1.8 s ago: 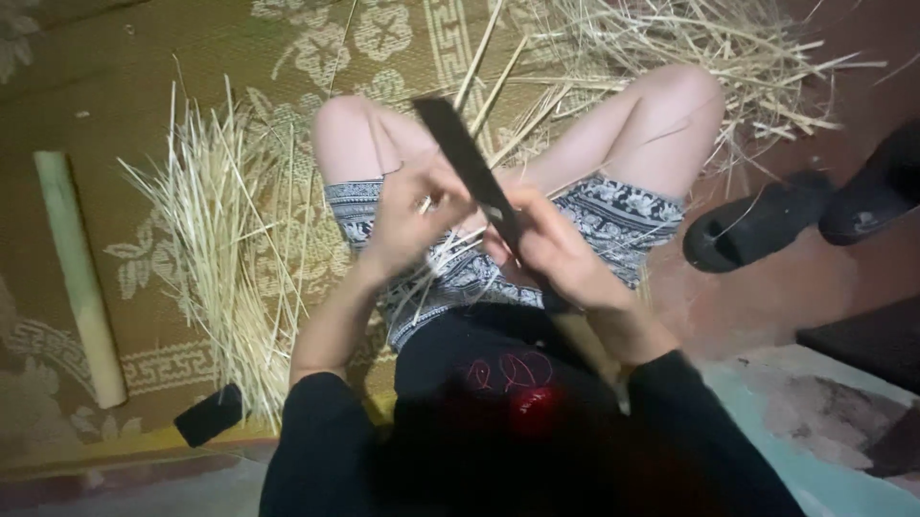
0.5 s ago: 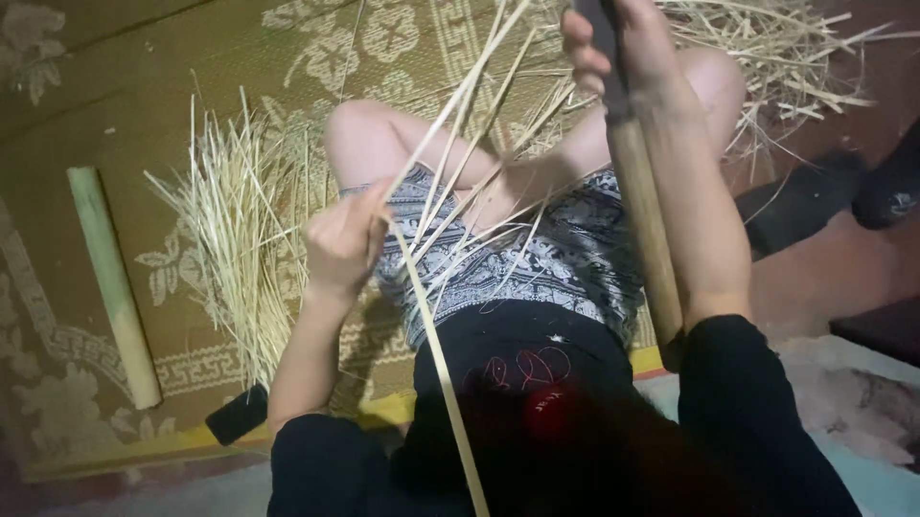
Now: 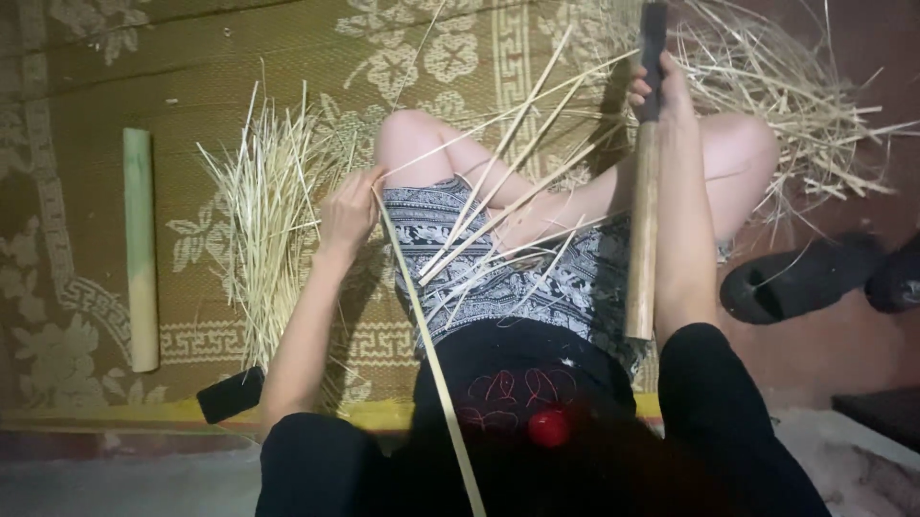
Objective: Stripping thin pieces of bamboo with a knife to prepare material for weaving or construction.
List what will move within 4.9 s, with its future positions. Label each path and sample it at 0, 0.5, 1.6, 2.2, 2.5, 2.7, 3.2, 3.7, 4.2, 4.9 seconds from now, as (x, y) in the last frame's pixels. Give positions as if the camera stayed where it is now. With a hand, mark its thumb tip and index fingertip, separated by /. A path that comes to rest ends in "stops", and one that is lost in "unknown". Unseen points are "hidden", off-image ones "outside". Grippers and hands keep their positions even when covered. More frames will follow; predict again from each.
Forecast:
long knife with wooden handle: (648, 144) (670, 160) (540, 316) (535, 318) (564, 321) (564, 355) (568, 436) (637, 197) (631, 157) (627, 186)
thin bamboo strip: (428, 345) (388, 357) (450, 229) (451, 238) (470, 282) (488, 368) (348, 400) (457, 386) (437, 351) (379, 314)
left hand: (381, 178)/(380, 168) (330, 183)/(335, 184) (480, 246)/(490, 238) (486, 266)/(489, 257) (477, 305)/(481, 258) (486, 374)/(505, 369) (455, 403)/(464, 399) (439, 244)/(439, 221) (394, 197)/(398, 185) (343, 306)/(234, 228)
right hand: (664, 44)/(644, 58) (684, 64)/(665, 91) (534, 287)/(499, 244) (524, 288)/(502, 258) (561, 285)/(512, 276) (597, 344)/(553, 380) (598, 378)/(582, 389) (664, 88)/(627, 106) (655, 55)/(632, 73) (626, 85)/(613, 101)

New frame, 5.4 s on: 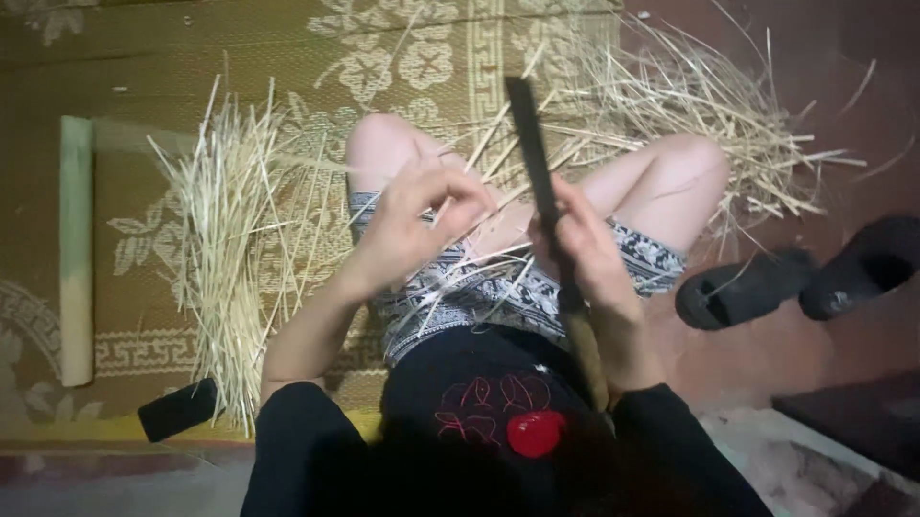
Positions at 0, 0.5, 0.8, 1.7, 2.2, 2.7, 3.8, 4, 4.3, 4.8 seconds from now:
long knife with wooden handle: (561, 258) (534, 276) (534, 275) (549, 333) (592, 462) (583, 182) (602, 195) (656, 175) (756, 163) (808, 180)
thin bamboo strip: (345, 172) (433, 188) (434, 190) (477, 322) (350, 381) (457, 365) (435, 372) (439, 356) (437, 360) (425, 352)
peeled bamboo sliver: hidden hidden hidden hidden hidden hidden hidden (579, 101) (722, 42) (806, 53)
left hand: (478, 215)/(487, 218) (484, 209)/(485, 203) (483, 208)/(484, 201) (497, 339)/(492, 321) (451, 450)/(429, 467) (445, 226)/(435, 209) (464, 122)/(454, 78) (485, 155)/(496, 162) (440, 178)/(450, 180) (405, 170)/(415, 173)
right hand: (565, 219)/(540, 179) (538, 250)/(501, 207) (535, 253)/(499, 210) (575, 317)/(519, 337) (584, 395)/(512, 433) (592, 89)/(565, 96) (623, 96)/(590, 106) (701, 87)/(662, 88) (863, 53)/(814, 75) outside/(880, 107)

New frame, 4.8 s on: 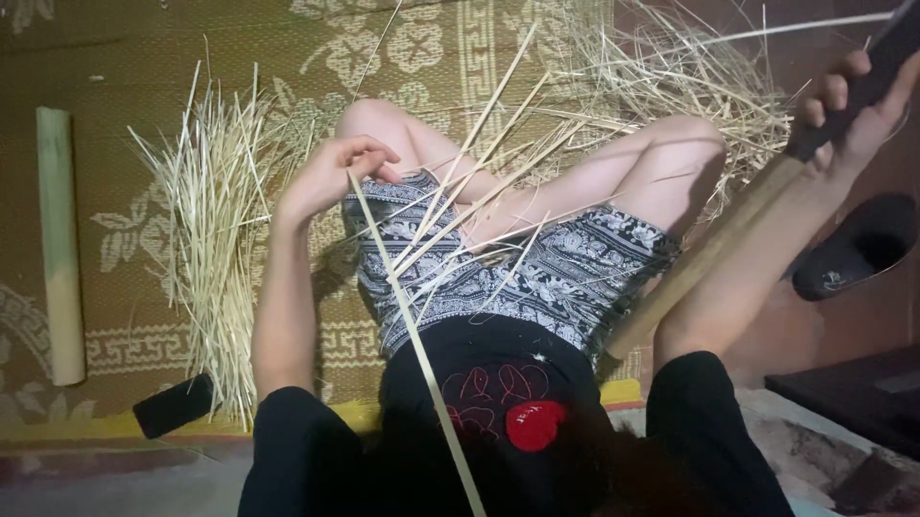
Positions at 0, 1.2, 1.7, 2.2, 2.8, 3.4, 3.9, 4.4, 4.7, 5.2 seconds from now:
long knife with wooden handle: (793, 158) (528, 276) (525, 272) (523, 270) (519, 277) (530, 278) (551, 480) (634, 396) (596, 227) (651, 154)
thin bamboo strip: (417, 345) (430, 180) (427, 184) (426, 181) (422, 205) (434, 227) (376, 374) (309, 383) (455, 390) (440, 342)
left hand: (390, 160)/(400, 162) (469, 209)/(474, 203) (471, 210)/(476, 200) (475, 212)/(479, 206) (466, 221)/(474, 210) (448, 264)/(455, 243) (445, 499)/(458, 499) (495, 458)/(499, 430) (459, 283)/(457, 257) (423, 147)/(420, 139)
right hand: (918, 66)/(864, 82) (524, 246)/(488, 211) (526, 249)/(490, 212) (522, 241)/(493, 214) (518, 247)/(484, 224) (539, 238)/(476, 242) (578, 460)/(520, 479) (664, 375)/(568, 411) (619, 146)/(572, 144) (697, 41)/(657, 36)

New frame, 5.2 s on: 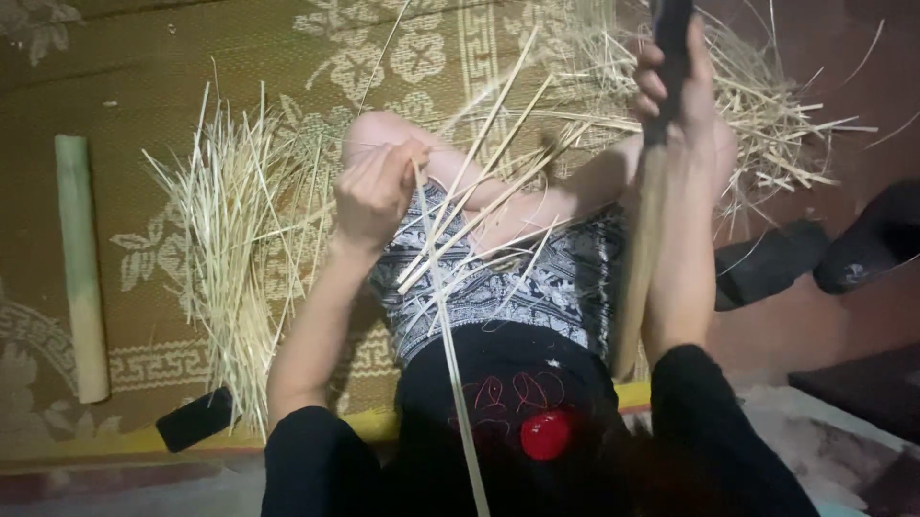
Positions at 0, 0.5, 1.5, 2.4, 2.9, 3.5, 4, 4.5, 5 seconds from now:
long knife with wooden handle: (655, 144) (534, 206) (591, 200) (616, 204) (620, 224) (645, 210) (585, 225) (543, 240) (513, 264)
thin bamboo strip: (447, 345) (468, 334) hidden hidden hidden hidden hidden hidden hidden
thin bamboo strip: hidden hidden hidden hidden hidden hidden hidden (458, 184) (430, 181)
left hand: (420, 152)/(417, 143) (441, 139)/(442, 133) (502, 137)/(510, 135) (289, 278)/(300, 265) unknown
right hand: (698, 24)/(657, 22) (514, 116)/(489, 133) (606, 112)/(573, 107) (633, 124)/(610, 116) (637, 140)/(615, 134) (669, 143)/(645, 121) (590, 152)/(563, 147) (529, 181)/(513, 161) (508, 231)/(476, 203)

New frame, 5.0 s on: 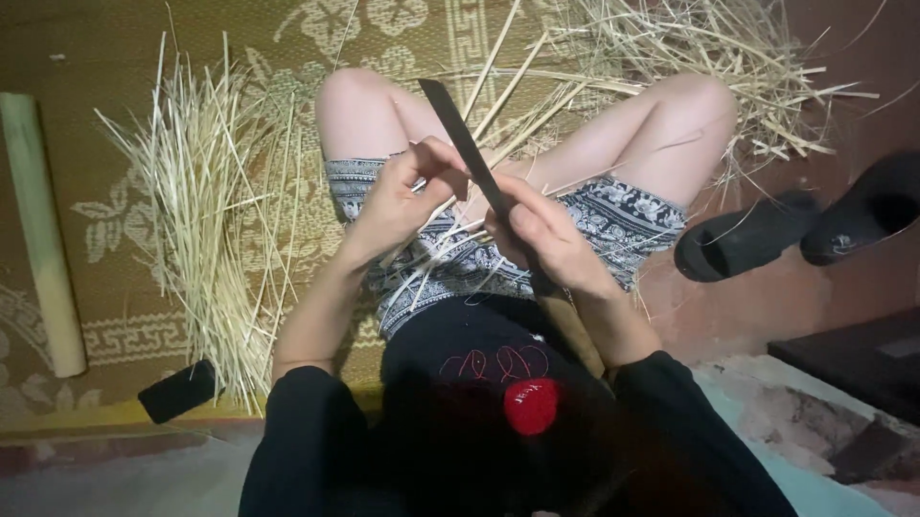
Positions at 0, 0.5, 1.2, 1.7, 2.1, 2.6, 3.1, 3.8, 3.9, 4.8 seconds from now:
long knife with wooden handle: (520, 247) (520, 246) (520, 255) (511, 250) (522, 251) (524, 342) (579, 463) (538, 158) (565, 122) (539, 164)
thin bamboo strip: (431, 155) (426, 151) (423, 159) (405, 152) (405, 158) (399, 286) (391, 279) (485, 318) (483, 326) (462, 303)
left hand: (456, 178)/(464, 173) (459, 184)/(463, 172) (461, 193)/(467, 184) (463, 194)/(453, 178) (445, 221)/(440, 222) (474, 368)/(466, 353) (442, 503)/(456, 482) (486, 219)/(486, 208) (474, 182)/(479, 174) (432, 88)/(424, 79)
right hand: (517, 212)/(481, 180) (514, 221)/(481, 181) (525, 227)/(481, 198) (504, 223)/(473, 194) (532, 203)/(475, 204) (561, 328)/(505, 333) (608, 484)/(507, 485) (508, 62)/(510, 14) (543, 19)/outside (523, 56)/(501, 65)

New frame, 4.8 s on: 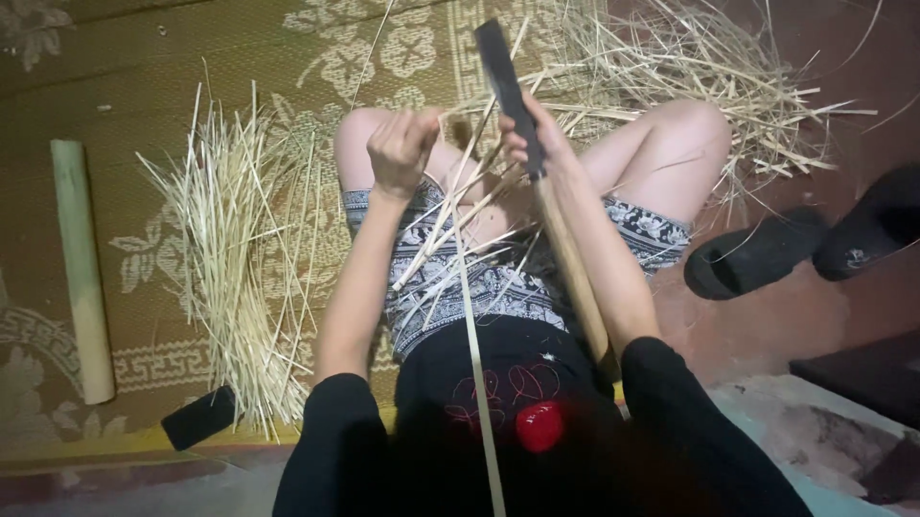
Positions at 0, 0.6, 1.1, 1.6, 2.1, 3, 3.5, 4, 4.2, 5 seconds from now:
long knife with wooden handle: (543, 190) (571, 149) (553, 208) (581, 197) (524, 229) (580, 202) (611, 201) (650, 189) (638, 202) (641, 211)
thin bamboo strip: (471, 323) (449, 323) (471, 297) (398, 117) (444, 179) hidden hidden hidden hidden hidden
bundle of thin bamboo strips: (227, 258) (227, 258) (227, 258) (227, 258) (227, 258) (227, 258) (190, 238) (233, 246) stops
left hand: (441, 123)/(433, 115) (414, 88)/(430, 83) (440, 154)/(455, 154) (253, 222)/(272, 218) (396, 218)/(409, 208) (327, 250)/(259, 232) (218, 273)/(191, 271) (394, 330)/(433, 273) (449, 516)/outside (555, 120)/(569, 101)
right hand: (525, 91)/(505, 99) (579, 46)/(556, 54) (552, 108)/(526, 117) (584, 119)/(559, 124) (510, 151)/(485, 165) (593, 123)/(574, 132) (625, 138)/(614, 105) (666, 123)/(641, 102) (655, 131)/(629, 110) (659, 138)/(633, 113)

